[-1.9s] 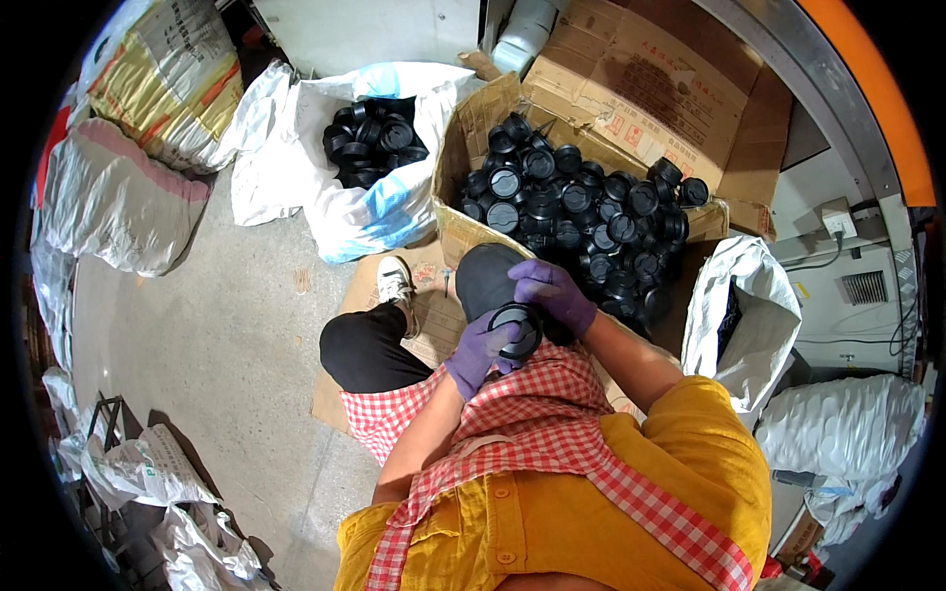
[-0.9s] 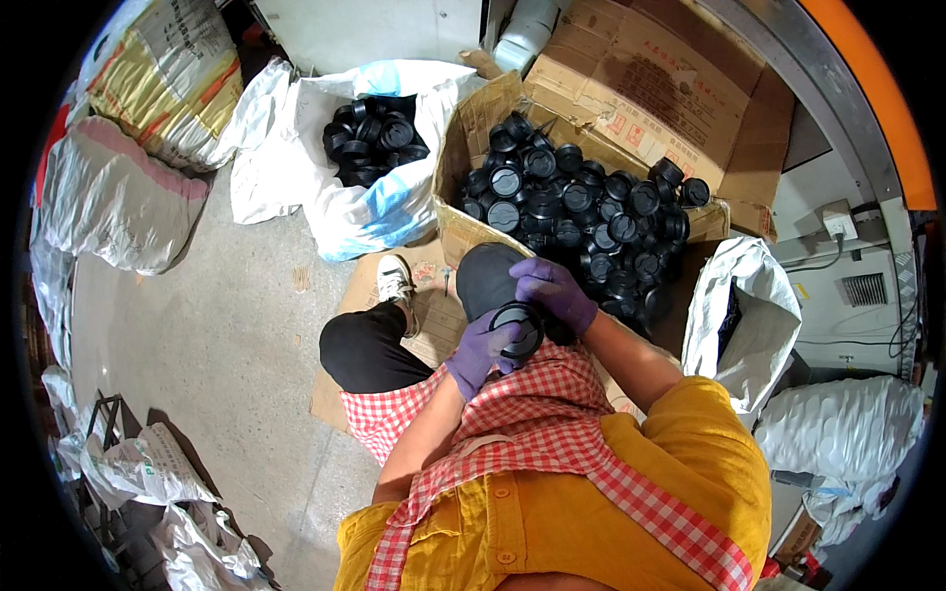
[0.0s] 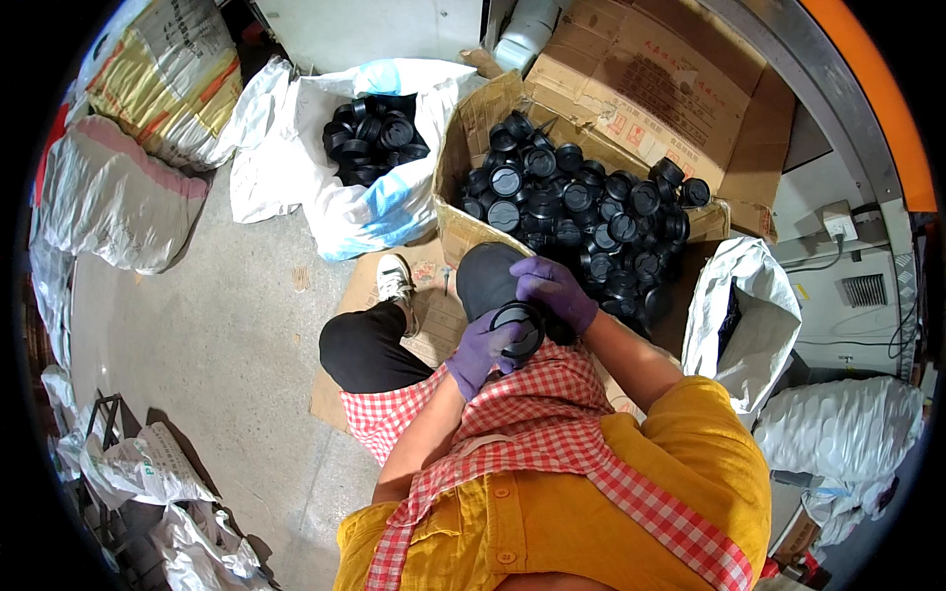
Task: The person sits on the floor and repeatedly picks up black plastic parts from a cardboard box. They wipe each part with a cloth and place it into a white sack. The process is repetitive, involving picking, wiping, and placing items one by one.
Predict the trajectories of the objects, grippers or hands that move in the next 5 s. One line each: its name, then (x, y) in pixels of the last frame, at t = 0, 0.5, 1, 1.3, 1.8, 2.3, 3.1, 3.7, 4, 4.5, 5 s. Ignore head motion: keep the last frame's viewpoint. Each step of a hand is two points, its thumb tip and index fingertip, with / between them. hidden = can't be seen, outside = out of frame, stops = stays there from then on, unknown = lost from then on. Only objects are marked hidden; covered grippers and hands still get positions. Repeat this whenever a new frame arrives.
black plastic lid: (517, 329) (517, 330) (518, 330) (517, 330) (519, 328) (519, 334) (509, 400) (278, 348) (477, 346) (536, 340) hidden
black plastic lid: (559, 327) (558, 325) (560, 325) (559, 325) (560, 325) (566, 329) (591, 421) (631, 353) (535, 362) (507, 296) hidden
left hand: (516, 325)/(524, 322) (516, 326)/(524, 322) (516, 327)/(524, 323) (516, 328)/(525, 324) (517, 328)/(524, 324) (522, 331)/(527, 326) (485, 401)/(511, 371) (299, 350)/(303, 328) (526, 373)/(523, 342) (522, 331)/(531, 304) (486, 225)/(489, 206)
right hand: (524, 281)/(514, 275) (525, 280)/(514, 274) (525, 279)/(515, 273) (526, 279)/(514, 273) (524, 279)/(514, 271) (522, 305)/(510, 289) (551, 425)/(557, 427) (604, 325)/(595, 325) (521, 333)/(516, 324) (508, 272)/(496, 263) (567, 172)/(573, 177)

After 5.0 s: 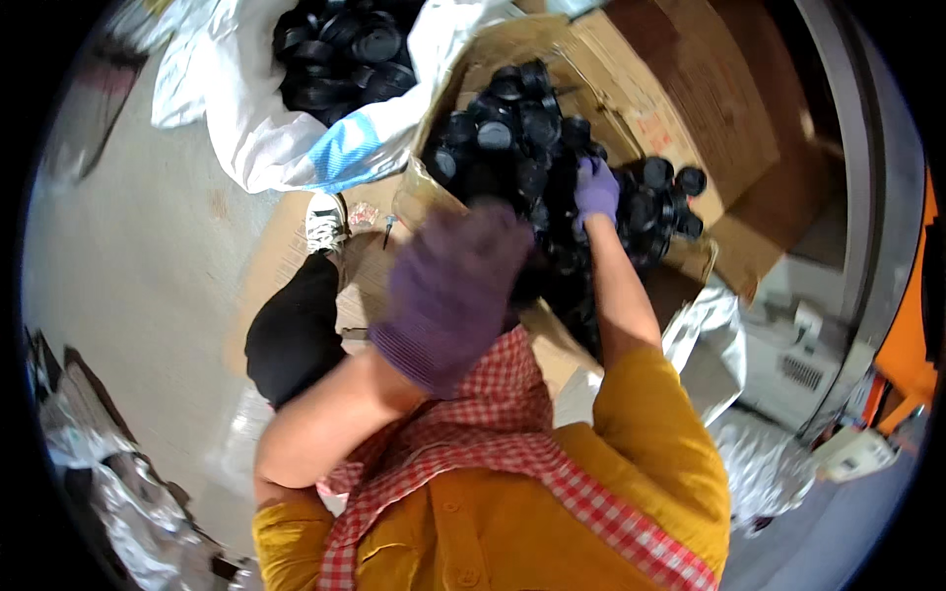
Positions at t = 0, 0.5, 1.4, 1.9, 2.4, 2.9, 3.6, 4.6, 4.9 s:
pair of black plastic lids: hidden hidden hidden (543, 335) (271, 93) hidden hidden hidden hidden
pair of black plastic lids: hidden hidden hidden hidden hidden (514, 155) hidden (418, 113) hidden
left hand: (489, 246)/(501, 220) (478, 145)/(450, 84) (473, 449)/(497, 425) (539, 348)/(546, 299) (410, 139)/(340, 72) (502, 193)/(476, 141) (501, 476)/(517, 462) (431, 166)/(416, 83) (420, 149)/(398, 91)
right hand: (570, 154)/(571, 158) (533, 132)/(531, 124) (584, 436)/(585, 434) (552, 263)/(544, 236) (458, 137)/(461, 127) (534, 159)/(528, 146) (589, 450)/(583, 445) (515, 158)/(510, 148) (499, 183)/(492, 166)

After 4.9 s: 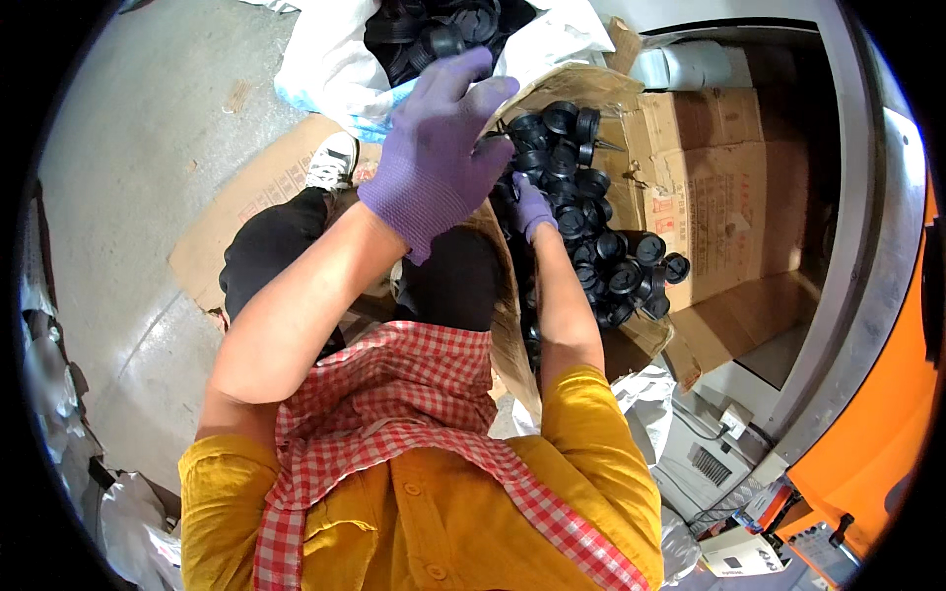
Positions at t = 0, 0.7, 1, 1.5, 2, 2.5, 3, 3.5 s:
pair of black plastic lids: hidden (509, 330) (454, 384) (397, 438) (493, 402) hidden hidden hidden
bunch of thin black plastic sprues: hidden hidden hidden (565, 412) (514, 321) hidden hidden hidden
left hand: (498, 142)/(519, 84) (510, 336)/(518, 290) (451, 379)/(471, 341) (415, 443)/(431, 400) (476, 394)/(508, 366) (455, 177)/(503, 90) (463, 309)/(486, 271) (503, 378)/(519, 337)
right hand: (506, 200)/(506, 183) (534, 363)/(547, 350) (489, 412)/(490, 393) (526, 429)/(520, 428) (506, 323)/(516, 304) (566, 322)/(566, 318) (554, 322)/(552, 320) (575, 368)/(580, 366)

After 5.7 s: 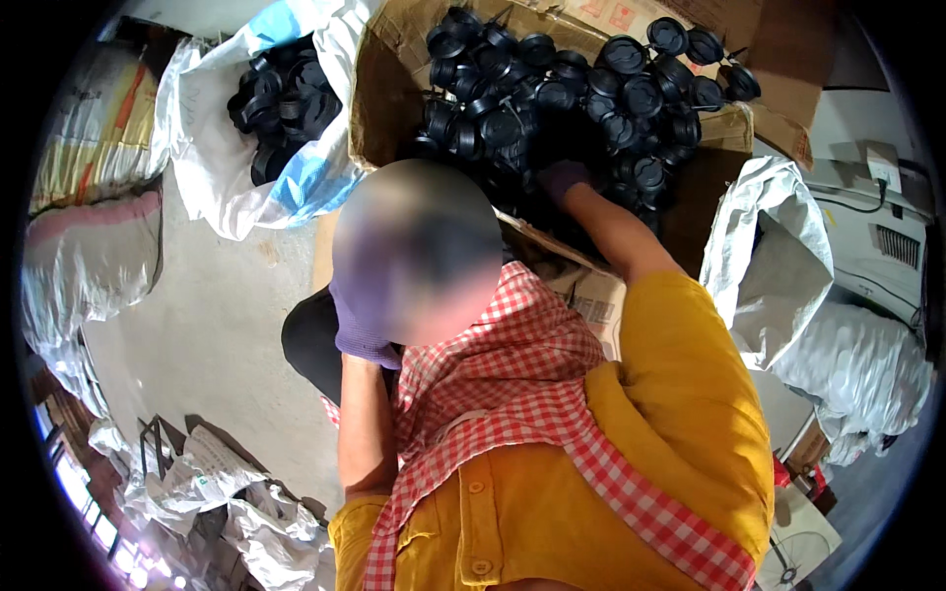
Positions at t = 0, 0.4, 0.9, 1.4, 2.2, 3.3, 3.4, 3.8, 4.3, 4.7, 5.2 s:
pair of black plastic lids: hidden hidden hidden hidden (495, 396) (303, 168) (295, 135) hidden hidden hidden hidden
pair of black plastic lids: hidden hidden hidden hidden hidden hidden hidden hidden (511, 257) (504, 356) (511, 407)
left hand: (400, 256)/(380, 219) (440, 272)/(433, 234) (378, 273)/(370, 246) (388, 282)/(383, 261) (472, 403)/(494, 377) (320, 197)/(250, 155) (322, 195)/(238, 158) (417, 245)/(393, 208) (513, 300)/(512, 253) (494, 376)/(514, 336) (460, 391)/(464, 359)
right hand: (539, 185)/(545, 183) (557, 191)/(556, 186) (533, 169)/(532, 164) (535, 170)/(533, 164) (518, 392)/(515, 373) (573, 153)/(580, 143) (565, 148)/(572, 135) (567, 153)/(568, 147) (544, 282)/(539, 268) (528, 349)/(504, 347) (551, 417)/(546, 400)

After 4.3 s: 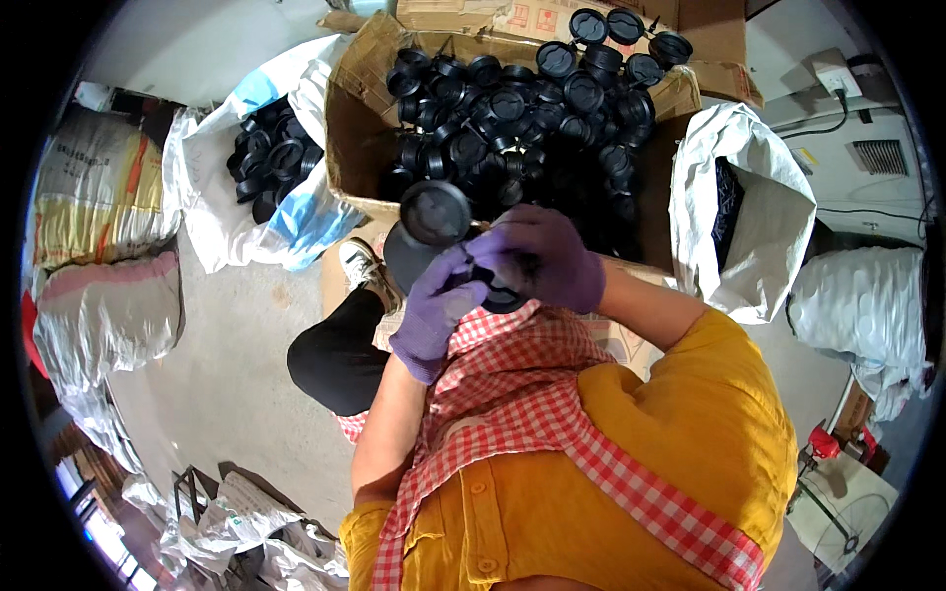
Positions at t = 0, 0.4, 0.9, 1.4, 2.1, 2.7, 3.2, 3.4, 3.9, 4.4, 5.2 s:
pair of black plastic lids: (466, 247) (479, 342) (492, 390) (465, 291) hidden hidden hidden hidden hidden hidden hidden
pair of black plastic lids: hidden hidden hidden hidden hidden (434, 244) (493, 398) (502, 436) (465, 349) (475, 336) hidden
bunch of thin black plastic sprues: hidden hidden (505, 351) (486, 212) hidden hidden (503, 340) (518, 358) (504, 267) hidden hidden
left hand: (479, 288)/(474, 249) (476, 366)/(491, 325) (443, 380)/(441, 348) (462, 300)/(454, 253) (333, 224)/(296, 196) (416, 240)/(422, 218) (456, 405)/(465, 392) (475, 443)/(485, 436) (469, 366)/(468, 333) (453, 340)/(464, 297) (315, 245)/(300, 231)
right hand: (492, 260)/(482, 247) (497, 330)/(473, 330) (530, 395)/(528, 381) (451, 248)/(447, 247) (523, 101)/(534, 99) (482, 244)/(474, 223) (519, 389)/(512, 375) (540, 414)/(530, 403) (465, 311)/(469, 303) (501, 194)/(510, 186) (742, 160)/(748, 156)

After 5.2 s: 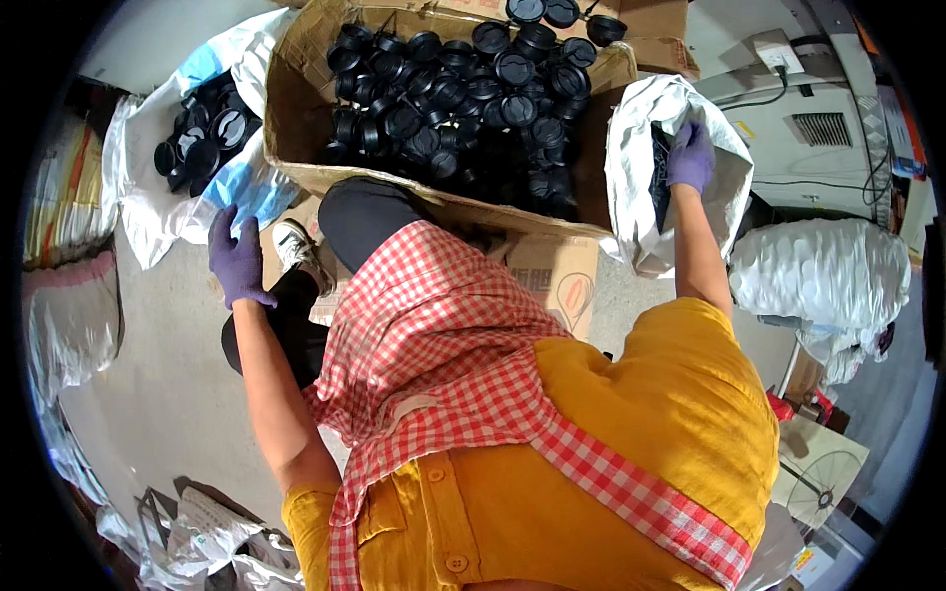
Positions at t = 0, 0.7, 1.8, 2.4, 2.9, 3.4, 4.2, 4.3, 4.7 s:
pair of black plastic lids: hidden hidden (355, 246) (424, 340) (401, 271) (187, 169) hidden hidden hidden
pair of black plastic lids: hidden hidden hidden hidden hidden hidden (384, 205) (407, 264) (439, 344)
left hand: (249, 218)/(234, 205) (287, 207)/(277, 188) (358, 275)/(355, 249) (384, 356)/(396, 322) (420, 299)/(393, 250) (209, 184)/(154, 160) (387, 244)/(387, 208) (387, 283)/(402, 251) (417, 347)/(433, 317)
right hand: (678, 126)/(685, 123) (522, 191)/(527, 185) (425, 260)/(422, 220) (458, 331)/(468, 322) (397, 212)/(385, 201) (451, 162)/(441, 157) (450, 226)/(438, 203) (446, 232)/(429, 207) (485, 329)/(479, 321)

